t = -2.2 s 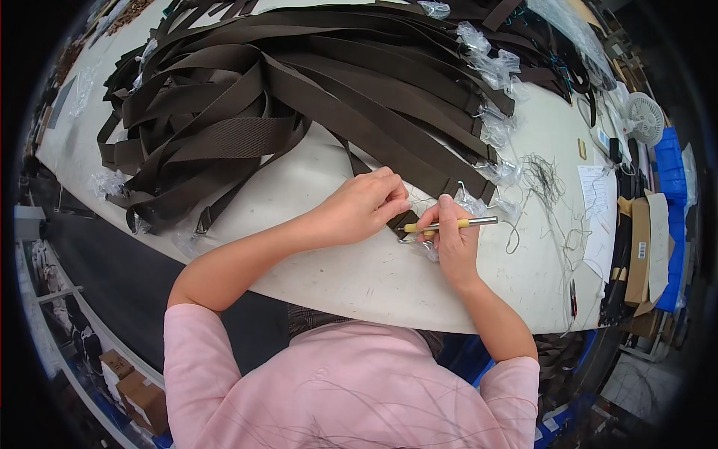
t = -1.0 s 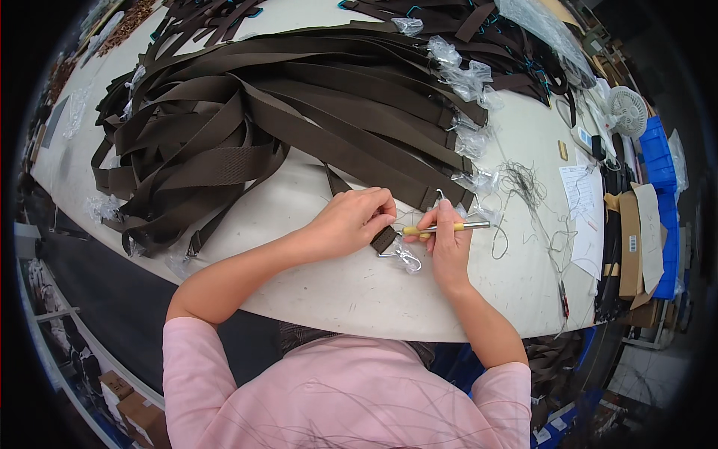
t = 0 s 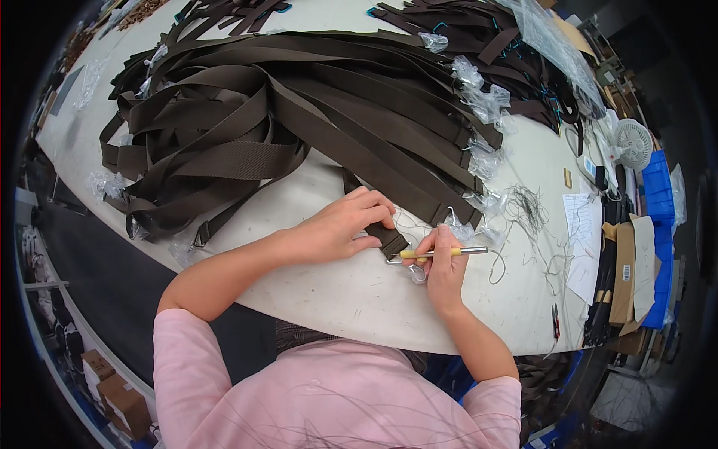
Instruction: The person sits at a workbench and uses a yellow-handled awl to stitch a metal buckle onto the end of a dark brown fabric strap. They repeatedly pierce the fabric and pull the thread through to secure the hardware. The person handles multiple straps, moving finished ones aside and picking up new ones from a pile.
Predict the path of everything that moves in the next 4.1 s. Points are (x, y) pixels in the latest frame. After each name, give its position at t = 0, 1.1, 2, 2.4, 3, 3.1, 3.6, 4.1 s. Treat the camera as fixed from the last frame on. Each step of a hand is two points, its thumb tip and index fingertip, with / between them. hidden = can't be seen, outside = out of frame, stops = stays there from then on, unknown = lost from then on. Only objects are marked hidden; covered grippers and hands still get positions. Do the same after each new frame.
yellow-handled awl: (442, 253) (438, 251) (457, 241) (452, 236) (448, 233) (447, 235) (447, 234) (461, 237)
left hand: (377, 246)/(386, 229) (375, 245)/(387, 229) (384, 231)/(387, 223) (385, 243)/(383, 233) (387, 255)/(385, 242) stops
right hand: (444, 227)/(420, 250) (438, 225)/(416, 249) (466, 215)/(440, 241) (456, 209)/(431, 236) (445, 208)/(422, 236) (445, 209)/(423, 236) (445, 207)/(422, 235) (470, 209)/(442, 235)

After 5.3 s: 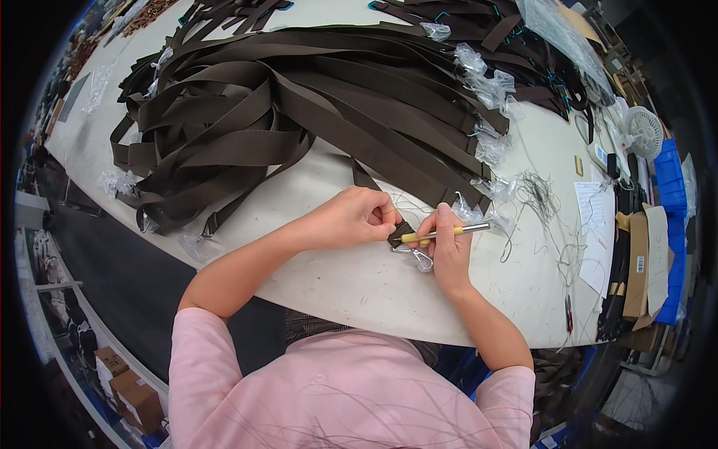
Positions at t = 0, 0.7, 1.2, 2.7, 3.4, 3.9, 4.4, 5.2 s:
yellow-handled awl: (444, 232) (481, 235) (464, 217) (447, 263) (459, 237) (453, 236) (445, 252) (424, 261)
dark brown strap with metal clasp: (398, 232) (394, 220) (324, 176) hidden hidden hidden hidden hidden
dark brown strap with metal clasp: (427, 187) (427, 187) (427, 187) (388, 227) (389, 227) (393, 208) (398, 205) (392, 223)
left hand: (388, 227)/(383, 227) (367, 194)/(376, 196) (114, 224)/(124, 206) (373, 230)/(388, 218) (394, 223)/(392, 214) (394, 244)/(391, 224) (397, 238)/(394, 229) (371, 236)/(378, 230)
right hand: (443, 205)/(421, 233) (473, 217)/(465, 200) (439, 211)/(449, 202) (420, 259)/(439, 263) (434, 239)/(432, 226) (421, 232)/(437, 235) (416, 240)/(431, 251) (410, 260)/(415, 262)

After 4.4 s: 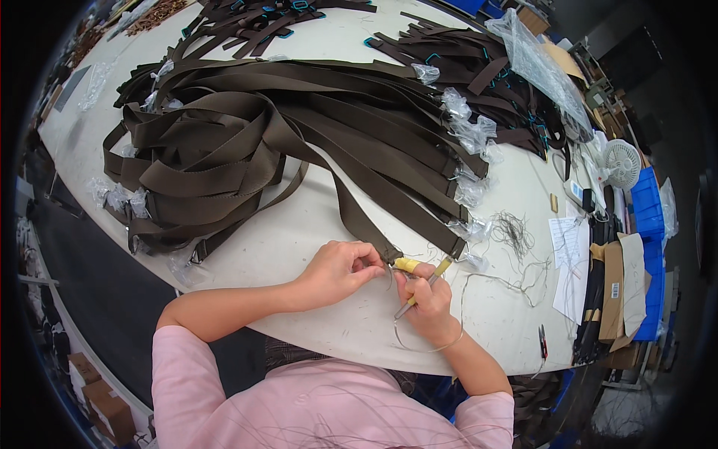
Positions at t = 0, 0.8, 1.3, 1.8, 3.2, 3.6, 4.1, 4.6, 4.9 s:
yellow-handled awl: (423, 288) (402, 296) (407, 290) (452, 261) (456, 263) (423, 266) stops
dark brown strap with metal clasp: (379, 244) (372, 260) (373, 259) (377, 261) (369, 259) (372, 262) stops
left hand: (378, 275)/(375, 266) (353, 272)/(360, 266) (370, 269)/(381, 246) (380, 276)/(375, 271) (355, 239)/(366, 227) (368, 263)/(364, 259) (368, 267)/(361, 265) (367, 265)/(360, 262) (364, 261)/(360, 256)
right hand: (396, 276)/(410, 287) (389, 295)/(394, 297) (388, 292)/(400, 287) (476, 241)/(436, 261) (467, 238)/(445, 265) (429, 238)/(408, 270) (419, 241)/(400, 270) (416, 242)/(398, 269) (431, 239)/(409, 266)

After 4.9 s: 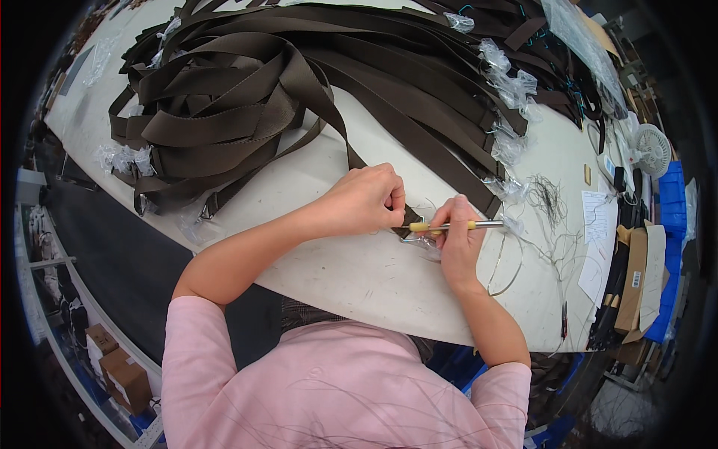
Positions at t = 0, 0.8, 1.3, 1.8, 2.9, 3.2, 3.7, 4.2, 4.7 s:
yellow-handled awl: (454, 226) (474, 209) (469, 208) (482, 207) (466, 208) (485, 218) (453, 231) (434, 256) (494, 219)
dark brown strap with metal clasp: (404, 216) (401, 224) (403, 223) (405, 219) (403, 221) (395, 217) (413, 202) (393, 221) (401, 225)
left hand: (392, 214)/(389, 209) (395, 222)/(406, 213) (397, 219)/(412, 210) (403, 206)/(411, 198) (396, 208)/(411, 200) (378, 222)/(401, 194) (385, 208)/(402, 195) (393, 197)/(408, 193) (407, 216)/(408, 210)
right hand: (468, 194)/(442, 223) (471, 179)/(454, 216) (465, 180)/(447, 212) (484, 178)/(462, 210) (462, 181)/(444, 208) (479, 203)/(462, 203) (431, 230)/(443, 228) (410, 255)/(424, 256) (507, 195)/(471, 217)

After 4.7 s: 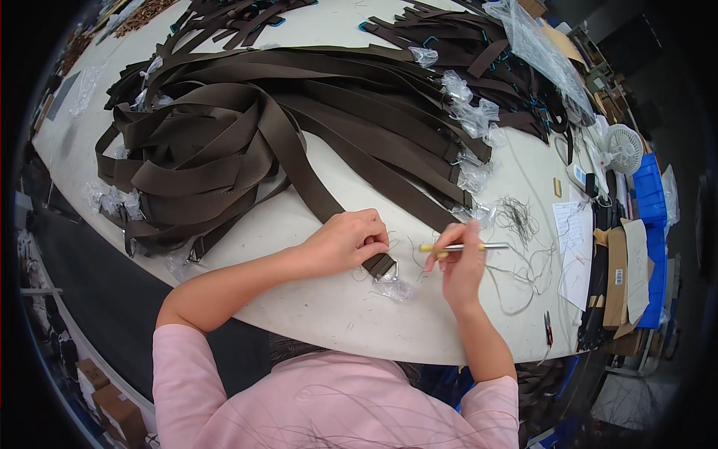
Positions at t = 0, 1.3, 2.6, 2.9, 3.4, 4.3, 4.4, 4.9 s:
yellow-handled awl: (461, 247) (439, 250) (424, 257) (420, 258) (460, 249) (435, 248) stops
dark brown strap with metal clasp: (375, 260) (376, 261) (375, 257) (373, 257) (373, 259) (381, 244) stops
left hand: (379, 251)/(380, 245) (382, 249)/(380, 248) (362, 271)/(364, 261) (368, 261)/(365, 258) (363, 259)/(372, 246) (382, 269)/(385, 232) stops
right hand: (472, 223)/(439, 247) (440, 223)/(422, 250) (430, 230)/(410, 262) (422, 230)/(403, 261) (469, 220)/(446, 247) (436, 221)/(418, 250) stops

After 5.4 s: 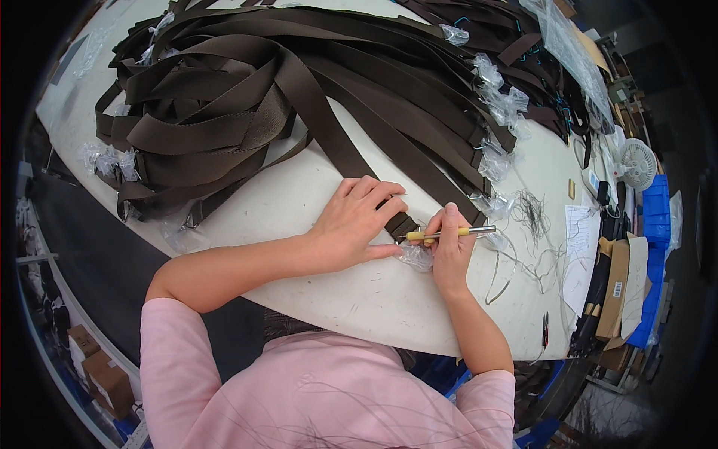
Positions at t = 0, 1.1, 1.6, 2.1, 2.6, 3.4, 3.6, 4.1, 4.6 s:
yellow-handled awl: (449, 232) (468, 224) (461, 226) (459, 224) (472, 227) (493, 224) (482, 229) (536, 268) (493, 307)
dark brown strap with metal clasp: hidden (396, 232) (390, 232) (390, 230) (382, 220) (253, 116) (160, 209) stops
loose thread scraps: hidden hidden hidden hidden (388, 199) (388, 199) (388, 199) (460, 257) (516, 274)
right hand: (453, 203)/(431, 234) (478, 197)/(457, 222) (463, 199)/(443, 223) (461, 198)/(441, 222) (474, 202)/(454, 217) (489, 204)/(480, 196) (476, 210)/(469, 202) (536, 249)/(527, 239) (478, 289)/(496, 286)

